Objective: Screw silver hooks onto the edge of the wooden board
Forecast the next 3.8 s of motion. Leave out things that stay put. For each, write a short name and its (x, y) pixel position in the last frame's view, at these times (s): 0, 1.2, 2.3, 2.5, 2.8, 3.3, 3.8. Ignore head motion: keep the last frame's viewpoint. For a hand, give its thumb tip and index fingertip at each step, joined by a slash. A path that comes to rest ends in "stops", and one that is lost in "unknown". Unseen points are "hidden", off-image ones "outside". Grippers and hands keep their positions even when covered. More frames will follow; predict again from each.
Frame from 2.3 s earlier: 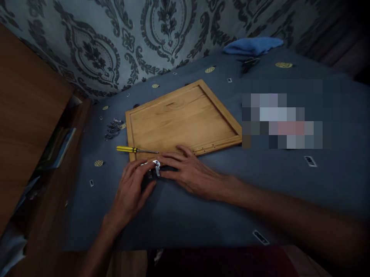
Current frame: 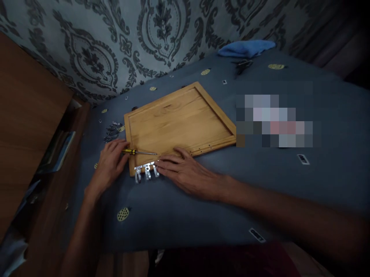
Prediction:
left hand: (129, 153)/(131, 145) (115, 137)/(118, 135) (145, 147)/(130, 133) (150, 146)/(128, 132) (147, 146)/(130, 134) (143, 152)/(126, 135) (147, 154)/(129, 137)

